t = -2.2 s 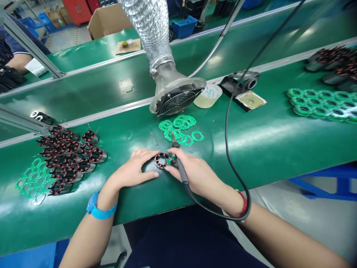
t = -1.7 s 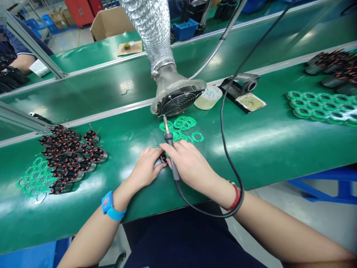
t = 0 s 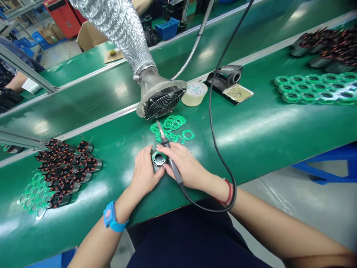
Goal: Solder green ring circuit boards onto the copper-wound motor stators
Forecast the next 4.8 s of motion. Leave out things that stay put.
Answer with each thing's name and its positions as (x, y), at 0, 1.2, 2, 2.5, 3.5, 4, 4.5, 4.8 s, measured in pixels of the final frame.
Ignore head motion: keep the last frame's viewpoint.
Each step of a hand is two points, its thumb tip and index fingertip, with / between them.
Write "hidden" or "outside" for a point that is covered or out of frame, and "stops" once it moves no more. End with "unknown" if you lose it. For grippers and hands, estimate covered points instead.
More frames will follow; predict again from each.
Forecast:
soldering iron: (170, 159) (183, 161) (178, 158) (169, 154) (175, 162) (186, 161) (164, 164) (162, 162)
copper-wound motor stator: (159, 162) (155, 159) (154, 159) (154, 154) (151, 160) stops
green ring circuit board: (159, 158) (154, 156) (154, 156) (154, 152) (151, 157) stops
left hand: (162, 165)/(155, 146) (144, 156)/(144, 159) (143, 156)/(144, 159) (150, 163)/(148, 158) (142, 159)/(143, 160) (143, 158)/(143, 160) (142, 158)/(142, 160) (143, 156)/(143, 157)
right hand: (166, 163)/(156, 151) (167, 158)/(161, 152) (166, 156)/(160, 145) (158, 158)/(154, 143) (161, 158)/(155, 147) (169, 161)/(163, 158) (157, 161)/(145, 151) (157, 162)/(145, 150)

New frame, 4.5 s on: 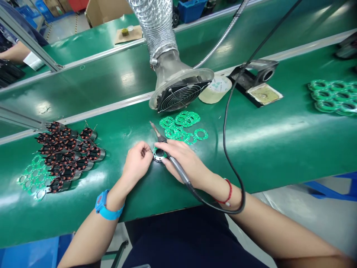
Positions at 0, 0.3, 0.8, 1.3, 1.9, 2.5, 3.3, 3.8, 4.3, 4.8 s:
soldering iron: (175, 162) (172, 160) (177, 155) (175, 156) (172, 167) (209, 166) (193, 157) (179, 157) (179, 160) (180, 155)
copper-wound motor stator: (160, 156) (160, 156) (163, 152) (162, 154) (159, 157) (161, 155) (161, 155) (160, 154) (160, 156) (166, 151)
green ring circuit board: (160, 153) (160, 154) (163, 150) (162, 151) (159, 155) (161, 153) (160, 153) (160, 152) (161, 154) (167, 147)
left hand: (149, 153)/(149, 155) (150, 150)/(150, 152) (156, 162)/(156, 161) (151, 153)/(151, 157) (151, 151)/(150, 155) (150, 152)/(149, 157) (149, 152)/(150, 158) (156, 157)/(154, 145) (164, 160)/(163, 147) (162, 163)/(160, 145)
right hand: (167, 158)/(155, 146) (166, 159)/(155, 144) (166, 157)/(163, 139) (162, 158)/(160, 142) (163, 164)/(155, 152) (186, 162)/(179, 155) (178, 152)/(174, 138) (166, 156)/(165, 140) (165, 157)/(165, 140) (165, 155)/(168, 138)

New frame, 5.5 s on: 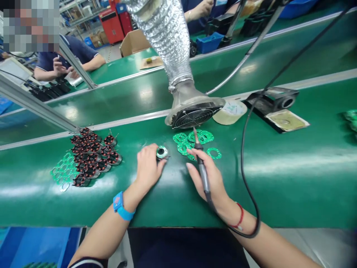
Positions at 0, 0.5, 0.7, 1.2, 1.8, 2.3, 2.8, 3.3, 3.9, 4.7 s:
soldering iron: (202, 167) (216, 164) (207, 157) (193, 157) (192, 160) (183, 165) (182, 167) (222, 187) (225, 184) (222, 187)
copper-wound motor stator: (161, 154) (130, 131) stops
green ring circuit board: (162, 152) (129, 128) stops
copper-wound motor stator: (115, 159) (113, 155) (113, 154) (162, 157) (166, 166) (160, 164) (154, 163) (159, 161) (163, 160) (165, 161)
green ring circuit board: hidden hidden hidden hidden (182, 157) (175, 158) (172, 161) (175, 158) stops
left hand: (162, 160)/(157, 146) (128, 153)/(117, 146) (133, 154)/(123, 142) (145, 165)/(156, 152) (153, 170)/(157, 154) (160, 171)/(161, 158) (158, 169)/(161, 156) (164, 166)/(163, 154) (167, 165)/(166, 152) (167, 166)/(169, 154)
right hand: (187, 165)/(189, 151) (204, 156)/(203, 146) (196, 157)/(199, 146) (187, 160)/(184, 148) (185, 162)/(183, 148) (180, 166)/(173, 155) (180, 167)/(171, 156) (202, 176)/(201, 169) stops

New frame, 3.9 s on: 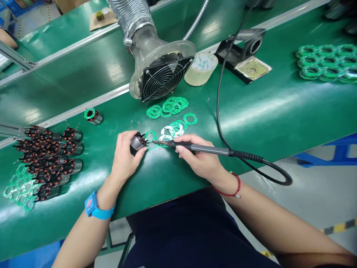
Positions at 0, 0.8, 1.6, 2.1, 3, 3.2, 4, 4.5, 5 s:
soldering iron: (202, 149) (200, 153) (178, 150) (175, 144) (156, 155) (159, 151) (153, 152) (162, 150) (165, 151)
copper-wound motor stator: (137, 143) (140, 143) (137, 147) (143, 157) (136, 152) (137, 155) (141, 152) (144, 155) (145, 150)
green ring circuit board: (151, 137) (151, 137) (155, 143) (152, 143) (150, 150) (152, 148) (146, 147) (147, 151) (147, 147)
left hand: (144, 147)/(139, 133) (144, 148)/(142, 134) (143, 154)/(135, 135) (149, 165)/(149, 147) (131, 154)/(139, 145) (129, 153)/(137, 152) (137, 156)/(141, 144) (145, 157)/(149, 145) (146, 152)/(147, 140)
right hand: (177, 146)/(174, 142) (179, 149)/(176, 142) (157, 144)/(159, 129) (156, 141)/(160, 127) (142, 161)/(142, 143) (142, 158)/(144, 137) (143, 153)/(140, 138) (154, 151)/(148, 136) (154, 149)/(149, 137)

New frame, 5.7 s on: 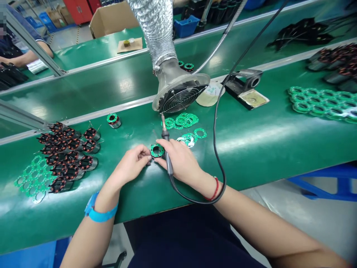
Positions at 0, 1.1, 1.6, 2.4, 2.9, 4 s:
soldering iron: (167, 153) (201, 156) (200, 156) (174, 153) (170, 159) (200, 157)
left hand: (151, 159)/(149, 159) (151, 152)/(148, 154) (150, 151)/(148, 154) (153, 155)/(148, 158) (151, 152)/(151, 154) (145, 153)/(146, 156)
right hand: (156, 158)/(156, 142) (180, 153)/(173, 151) (179, 154)/(172, 152) (164, 152)/(158, 138) (160, 159)/(153, 145) (178, 155)/(172, 154)

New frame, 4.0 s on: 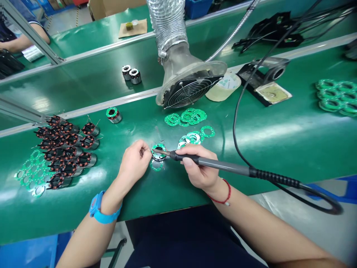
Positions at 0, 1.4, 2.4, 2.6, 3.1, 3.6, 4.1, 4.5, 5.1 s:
soldering iron: (209, 162) (176, 168) (217, 162) (217, 163) (183, 160) (180, 156) (178, 155) (175, 157) (174, 154)
copper-wound motor stator: (159, 155) (161, 157) (163, 155) (163, 155) (162, 154) (161, 153) (162, 152) (162, 152) (163, 149)
left hand: (146, 152)/(147, 155) (157, 152)/(156, 155) (151, 151)/(151, 157) (150, 152)/(150, 157) (151, 152)/(151, 158) (162, 161)/(160, 145) (163, 159)/(162, 142) (161, 162)/(158, 146) (165, 166)/(158, 144)
right hand: (183, 158)/(176, 155) (165, 161)/(156, 149) (188, 156)/(180, 153) (187, 157)/(180, 153) (169, 153)/(166, 136) (168, 152)/(165, 139) (164, 155)/(164, 138) (161, 154)/(161, 140) (162, 152)/(161, 137)

